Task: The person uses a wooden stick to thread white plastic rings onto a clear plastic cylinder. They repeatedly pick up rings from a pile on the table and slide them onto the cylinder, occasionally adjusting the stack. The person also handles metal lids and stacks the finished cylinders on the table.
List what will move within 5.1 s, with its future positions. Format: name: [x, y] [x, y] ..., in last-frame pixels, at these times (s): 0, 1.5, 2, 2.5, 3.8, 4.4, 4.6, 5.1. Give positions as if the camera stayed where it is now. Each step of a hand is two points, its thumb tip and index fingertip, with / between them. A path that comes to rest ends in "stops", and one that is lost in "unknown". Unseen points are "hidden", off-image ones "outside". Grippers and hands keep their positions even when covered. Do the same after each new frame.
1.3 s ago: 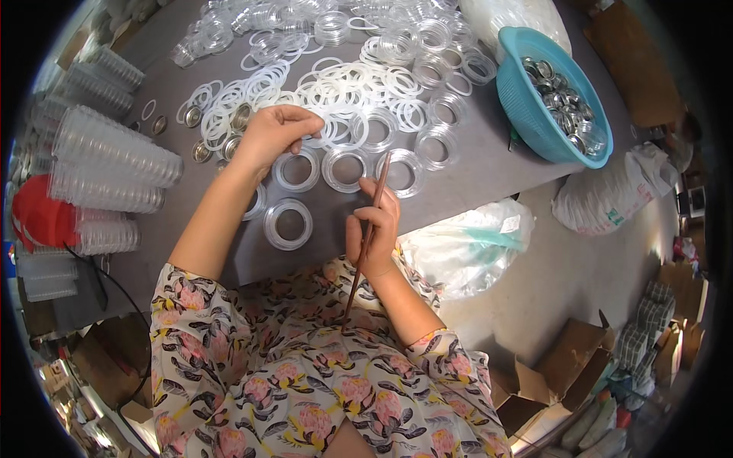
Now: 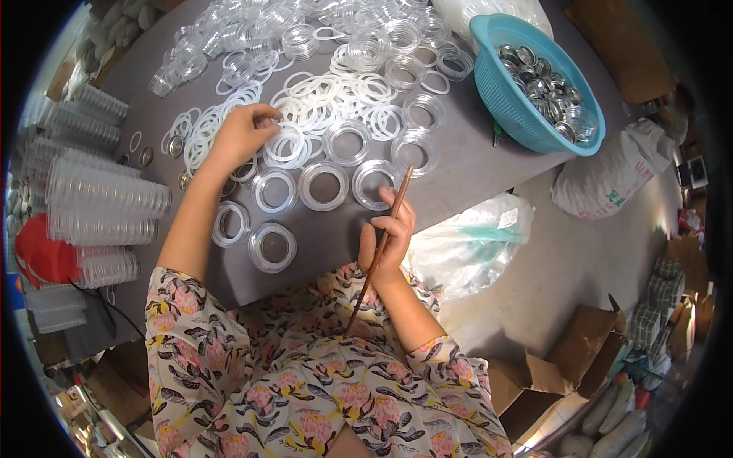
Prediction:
wooden stick: [379, 251] [378, 246] [423, 238] hidden [415, 232] [414, 234] [414, 233] [435, 171]
white plastic ring: hidden hidden [375, 184] [376, 184] [418, 141] [412, 153] stops
left hand: [276, 130]/[275, 120] [296, 100]/[292, 93] [331, 133]/[325, 128] [365, 204]/[371, 197] [402, 136]/[398, 128] [380, 128]/[376, 115] [330, 109]/[330, 93] [322, 98]/[326, 82]
right hand: [364, 222]/[376, 219] [362, 222]/[374, 218] [424, 200]/[437, 197] unknown

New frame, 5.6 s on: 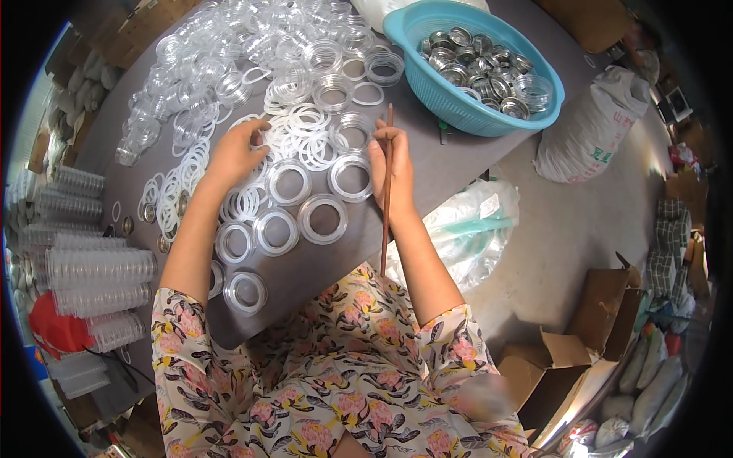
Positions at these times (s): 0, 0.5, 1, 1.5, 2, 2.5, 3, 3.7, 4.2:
wooden stick: [386, 191] [390, 162] [415, 179] [339, 310] [361, 313] [330, 324] [291, 282] [276, 283] [235, 246]
clear plastic lid: [245, 292] [245, 292] [245, 292] [245, 292] [245, 292] [251, 288] [256, 305] stops
clear plastic lid: [352, 134] [355, 134] [376, 128] [283, 282] [274, 289] [246, 304] stops
white plastic ring: hidden [244, 132] [180, 239] [237, 292] [274, 288] [250, 301] stops
left hand: [264, 149]/[266, 129] [236, 142]/[233, 137] [183, 245]/[179, 239] [252, 296]/[247, 299] [289, 295]/[290, 291] [262, 311]/[255, 303] [279, 319]/[238, 290] [284, 320]/[235, 288] [283, 318]/[232, 286]
right hand: [372, 145]/[378, 136] [379, 142]/[373, 134] [402, 145]/[401, 137] [323, 292]/[318, 290] [337, 281]/[334, 280] [309, 295]/[295, 309] [260, 269]/[274, 311] [223, 278]/[254, 302] [211, 261]/[240, 295]

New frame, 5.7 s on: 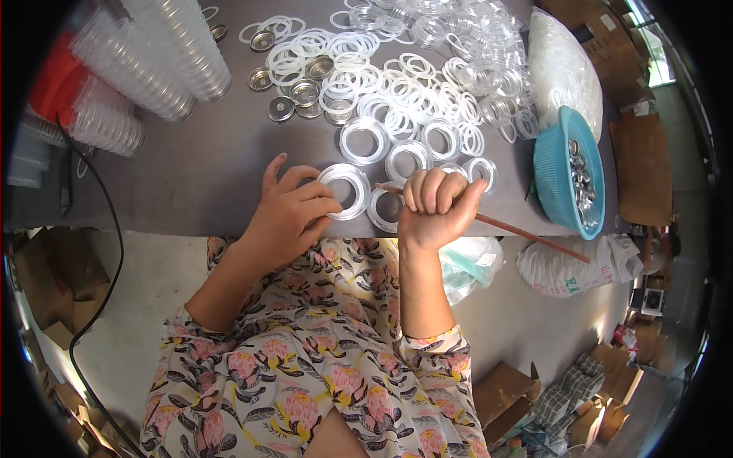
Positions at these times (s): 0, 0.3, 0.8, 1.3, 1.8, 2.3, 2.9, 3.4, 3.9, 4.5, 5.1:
wooden stick: hidden [471, 213] [451, 166] [445, 173] [456, 168] [452, 172] [456, 168] [463, 203] [479, 211] [488, 209] [481, 140]
clear plastic lid: [363, 141] [363, 141] [363, 141] [363, 141] [363, 141] [363, 141] [363, 141] [363, 141] [351, 134] [338, 183] [343, 189]
left hand: [325, 219]/[331, 212] [349, 226]/[344, 167] [356, 227]/[343, 167] [356, 225]/[342, 166] [357, 229]/[344, 167] [350, 227]/[336, 208] [354, 228]/[331, 171] [322, 179]/[330, 157] [322, 141]/[332, 134] [328, 216]/[343, 180] [352, 222]/[344, 155]

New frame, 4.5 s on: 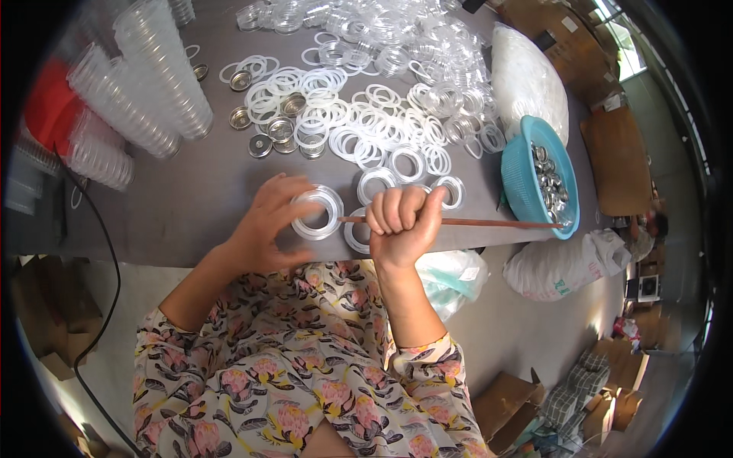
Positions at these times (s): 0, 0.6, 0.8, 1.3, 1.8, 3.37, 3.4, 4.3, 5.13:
wooden stick: [451, 222] [436, 161] [425, 186] [442, 195] [491, 247] [444, 172] [445, 177] [415, 158] [428, 147]
clear plastic lid: [362, 231] [362, 231] [362, 231] [362, 231] [366, 227] [324, 205] stops
white plastic ring: [362, 231] [362, 231] [362, 231] [362, 231] [366, 227] [324, 205] stops
left hand: [308, 242]/[319, 208] [331, 246]/[319, 186] [334, 247]/[319, 187] [335, 246]/[316, 185] [369, 265]/[383, 246] [334, 239]/[320, 177] [334, 239]/[321, 177] [333, 236]/[315, 197] [332, 238]/[311, 193]
right hand: [446, 186]/[410, 227] [381, 141]/[366, 192] [385, 164]/[372, 217] [407, 162]/[382, 209] [501, 213]/[456, 240] [412, 137]/[383, 189] [419, 141]/[388, 191] [378, 134]/[355, 190] [375, 122]/[356, 178]

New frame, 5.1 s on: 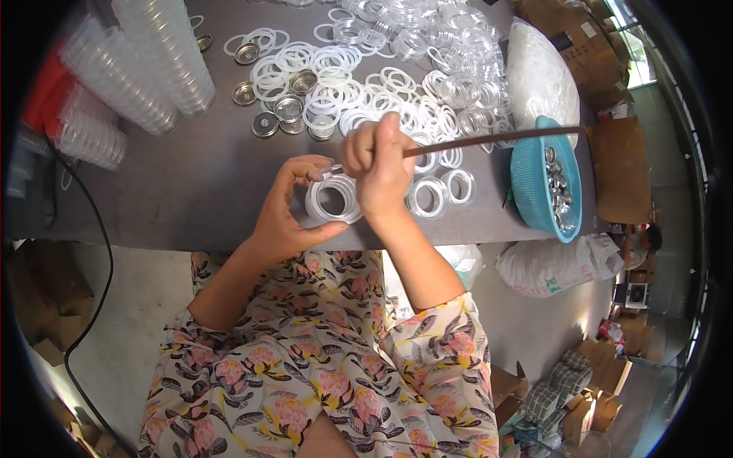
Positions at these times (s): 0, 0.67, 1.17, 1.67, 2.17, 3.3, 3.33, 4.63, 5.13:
wooden stick: [456, 144] [363, 170] [326, 218] [464, 176] [492, 142] [409, 131] [398, 131] [468, 156] [518, 156]
clear plastic lid: hidden [392, 173] [344, 185] [345, 190] [345, 190] [342, 189] [342, 189] hidden hidden
clear plastic lid: [419, 154] [419, 154] [419, 154] [419, 154] hidden [420, 154] [419, 155] [348, 186] [351, 187]
left hand: [340, 228]/[321, 180] [342, 224]/[321, 184] [347, 223]/[337, 144] [355, 229]/[348, 148] [362, 226]/[349, 155] [314, 206]/[308, 149] [315, 208]/[311, 151] [359, 223]/[359, 147] [366, 223]/[358, 148]
right hand: [402, 111]/[374, 168] [387, 203]/[388, 190] [371, 216]/[367, 205] [452, 149]/[425, 206] [448, 112]/[428, 177] [421, 155]/[421, 159] [417, 159]/[418, 161] [451, 123]/[428, 190] [456, 118]/[436, 194]

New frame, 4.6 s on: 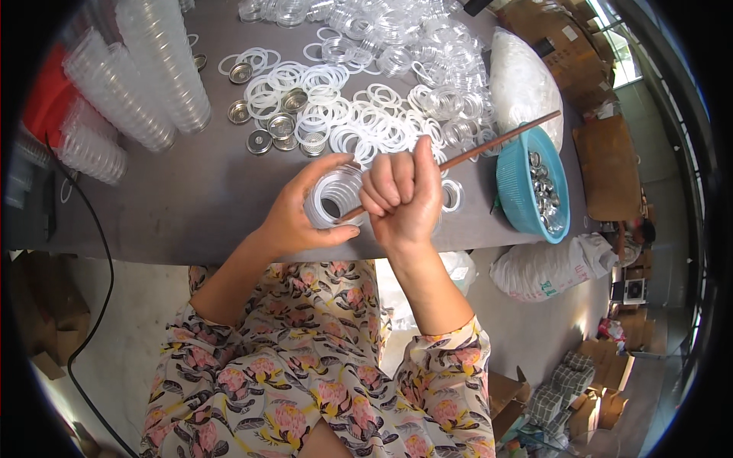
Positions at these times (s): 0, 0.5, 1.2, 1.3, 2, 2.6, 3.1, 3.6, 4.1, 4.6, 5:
wooden stick: [449, 164] [494, 160] [485, 164] [466, 155] [401, 220] [472, 220] [482, 168] [474, 134] [458, 97] [468, 142] [507, 112]
clear plastic lid: [420, 203] [420, 203] [420, 203] [420, 203] [421, 205] [358, 185] [354, 188] [352, 186] [343, 191] [346, 189] [352, 188]
left hand: [351, 233]/[348, 160] [357, 232]/[348, 161] [357, 229]/[343, 160] [355, 226]/[342, 157] [338, 231]/[326, 166] [350, 220]/[350, 146] [363, 229]/[362, 147] [363, 225]/[356, 147] stops
right hand: [432, 134]/[413, 197] [435, 130]/[420, 201] [440, 136]/[418, 199] [425, 130]/[400, 192] [415, 225]/[419, 217] [432, 196]/[421, 211] [474, 137]/[446, 200] [455, 104]/[422, 164] [413, 82]/[394, 158] [435, 112]/[420, 182] [431, 97]/[416, 169]

